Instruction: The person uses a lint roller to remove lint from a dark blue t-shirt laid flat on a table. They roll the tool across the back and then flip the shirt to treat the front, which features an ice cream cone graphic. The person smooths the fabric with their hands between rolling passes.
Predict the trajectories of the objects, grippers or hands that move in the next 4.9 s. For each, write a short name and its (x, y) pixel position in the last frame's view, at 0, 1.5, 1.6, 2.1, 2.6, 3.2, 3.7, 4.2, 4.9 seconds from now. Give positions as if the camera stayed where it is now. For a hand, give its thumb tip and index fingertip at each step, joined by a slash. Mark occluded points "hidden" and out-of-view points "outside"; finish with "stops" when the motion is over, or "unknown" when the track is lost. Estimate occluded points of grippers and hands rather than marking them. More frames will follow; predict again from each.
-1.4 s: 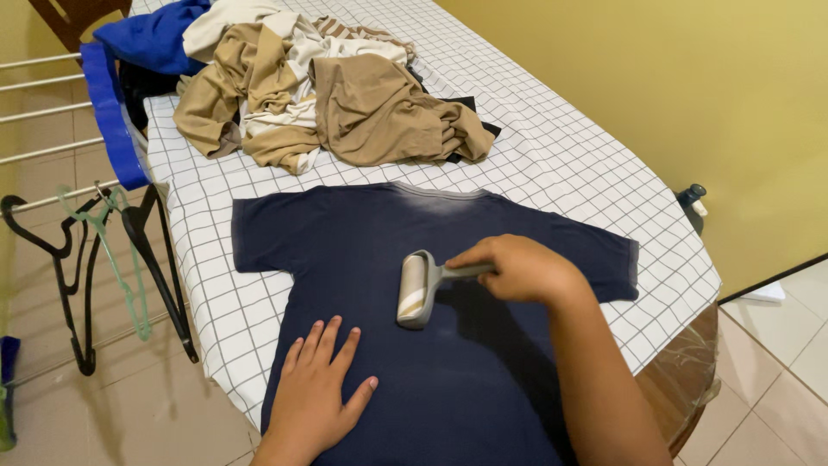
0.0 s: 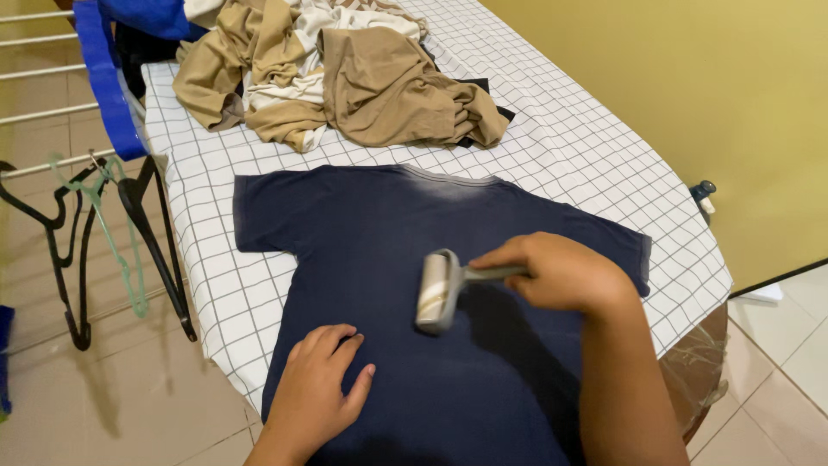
gray lint roller: (450, 286) (367, 278) (353, 277) (425, 288) (363, 282) (401, 283) (351, 275) (394, 285) (415, 289)
left hand: (369, 370)/(359, 340) (373, 376)/(368, 345) (373, 376)/(368, 346) (373, 374)/(367, 343) (373, 375)/(366, 344) (373, 376)/(366, 347) (372, 376)/(365, 346) (372, 378)/(365, 358) (373, 376)/(365, 360)
right hand: (519, 285)/(472, 265) (433, 291)/(394, 266) (418, 292)/(383, 266) (493, 288)/(453, 268) (430, 301)/(399, 275) (467, 294)/(445, 275) (415, 293)/(395, 270) (464, 294)/(441, 278) (483, 294)/(456, 274)

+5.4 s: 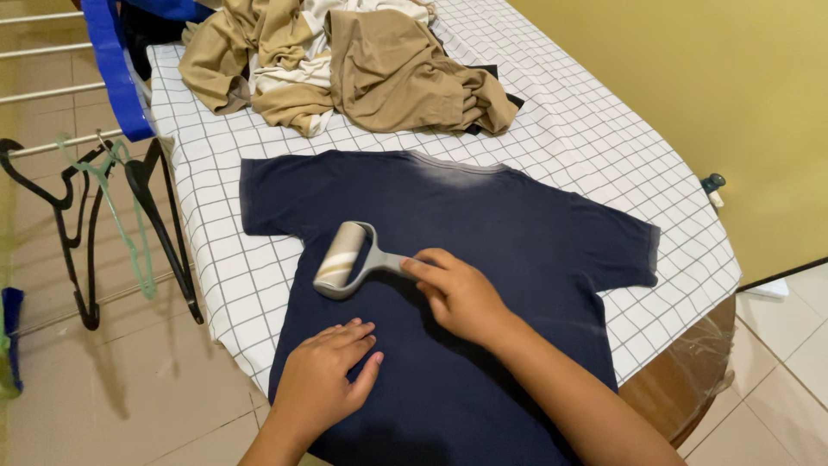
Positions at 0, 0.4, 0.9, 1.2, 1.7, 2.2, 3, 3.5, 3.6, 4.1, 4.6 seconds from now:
gray lint roller: (358, 259) (406, 278) (347, 268) (353, 271) (351, 272) (335, 272) (340, 278) (461, 318) (470, 322) (403, 296) (439, 302)
left hand: (378, 355)/(371, 340) (377, 357)/(370, 344) (376, 357)/(369, 347) (376, 355)/(368, 347) (377, 359)/(368, 349) (375, 361)/(368, 352) (375, 367)/(358, 366) (375, 404)/(373, 365) (373, 399)/(373, 367) (368, 394)/(371, 375) (367, 393)/(370, 376)
right hand: (421, 285)/(402, 264) (473, 286)/(447, 266) (411, 297)/(391, 275) (417, 292)/(396, 270) (417, 292)/(395, 272) (402, 297)/(377, 268) (407, 305)/(377, 281) (542, 341)/(505, 311) (548, 351)/(514, 320) (471, 326)/(442, 299) (522, 319)/(480, 296)

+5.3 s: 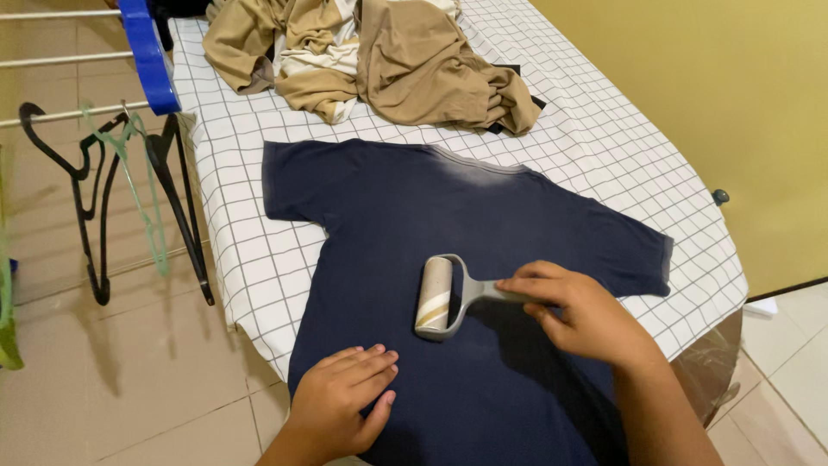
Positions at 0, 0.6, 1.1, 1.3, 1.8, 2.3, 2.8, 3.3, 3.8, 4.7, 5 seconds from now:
gray lint roller: (453, 294) (369, 273) (423, 284) (384, 277) (398, 284) (394, 288) (446, 299) (507, 312) (508, 310) (521, 318) (581, 377)
left hand: (388, 392)/(393, 372) (387, 392)/(392, 372) (389, 392)/(392, 368) (388, 390)/(392, 366) (384, 389)/(390, 369) (386, 389)/(389, 371) (384, 386)/(387, 369) (384, 385)/(387, 371) (387, 384)/(388, 370) (384, 382)/(385, 367) (401, 384)/(395, 350)
right hand: (532, 312)/(494, 284) (447, 295)/(414, 271) (506, 303)/(467, 280) (463, 292)/(427, 269) (473, 292)/(443, 266) (466, 305)/(435, 282) (528, 322)/(496, 291) (584, 340)/(559, 312) (590, 348)/(564, 316) (591, 366)/(574, 329) (633, 465)/(628, 424)

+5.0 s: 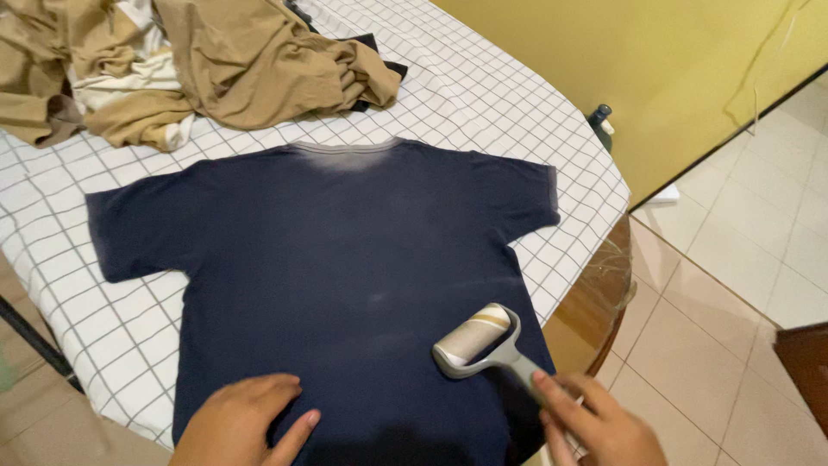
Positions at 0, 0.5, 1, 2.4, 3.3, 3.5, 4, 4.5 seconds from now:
gray lint roller: (486, 346) (458, 288) (488, 344) (486, 265) (482, 246) (496, 300) (479, 256) (465, 218)
left hand: (311, 416)/(301, 380) (407, 270)/(405, 230) (400, 269)/(402, 231) (394, 264)/(397, 227) (395, 264)/(396, 230) (393, 266)/(396, 229) (402, 263)/(398, 219) (424, 261)/(403, 202)
right hand: (547, 415)/(534, 378) (473, 356)/(476, 318) (521, 433)/(517, 385) (492, 328)/(496, 291) (491, 296)/(494, 261) (520, 365)/(520, 321) (486, 308)/(490, 272) (472, 265)/(479, 230)

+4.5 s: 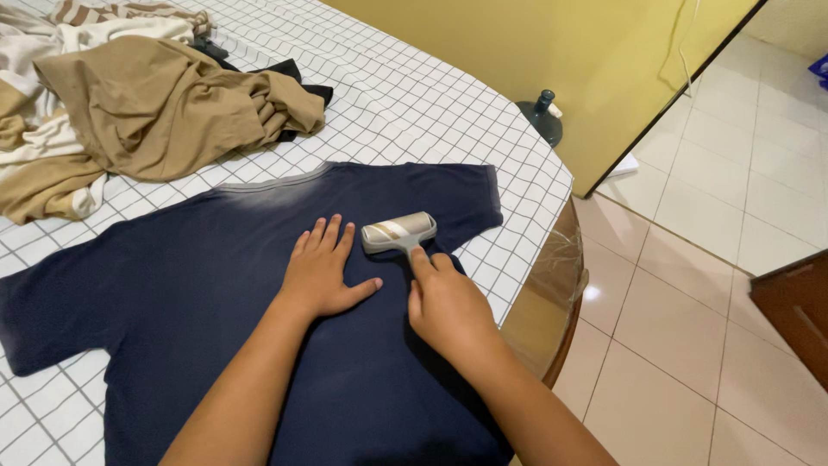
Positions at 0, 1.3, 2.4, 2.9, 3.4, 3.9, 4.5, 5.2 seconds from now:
gray lint roller: (401, 238) (442, 322) (479, 369) (470, 347) (474, 350) (465, 318) (503, 363) (482, 327)
left hand: (375, 283)/(345, 226) (371, 267)/(370, 230) (374, 265)/(372, 229) (415, 288)/(415, 246) (418, 245)/(415, 207) (408, 195)/(408, 170) (412, 196)/(407, 170) (410, 272)/(405, 235)
right hand: (415, 286)/(418, 248) (475, 398)/(467, 343) (533, 463)/(516, 401) (513, 435)/(504, 382) (519, 437)/(505, 382) (509, 400)/(499, 350) (574, 460)/(549, 401) (528, 403)/(517, 357)

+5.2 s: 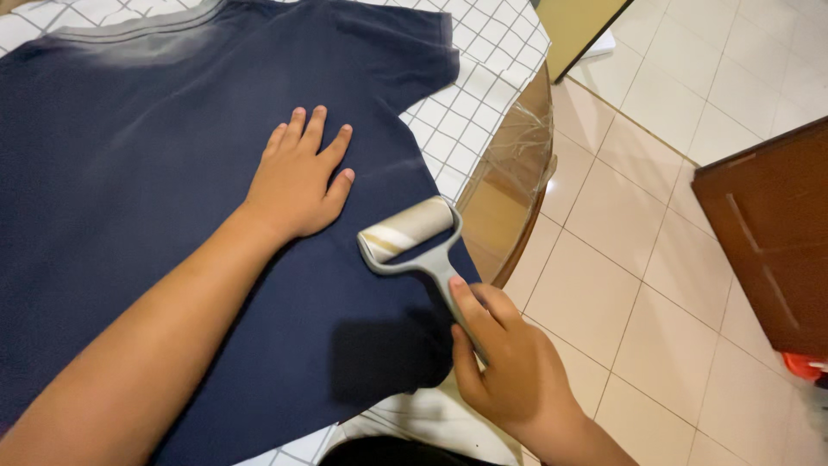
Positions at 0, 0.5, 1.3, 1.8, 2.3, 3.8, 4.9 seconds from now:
gray lint roller: (418, 245) (433, 261) (411, 273) (419, 298) (425, 321) (355, 267) (331, 244)
left hand: (349, 173)/(346, 126) (348, 290)/(343, 212) (344, 288)/(338, 208) (338, 307)/(314, 197) (323, 317)/(310, 192) (209, 424)/(155, 353) (170, 433)/(111, 367)
right hand: (457, 330)/(453, 281) (482, 349)/(475, 298) (451, 367)/(447, 314) (471, 394)/(465, 340) (486, 419)/(473, 367) (449, 315)/(413, 273) (422, 228)/(374, 214)

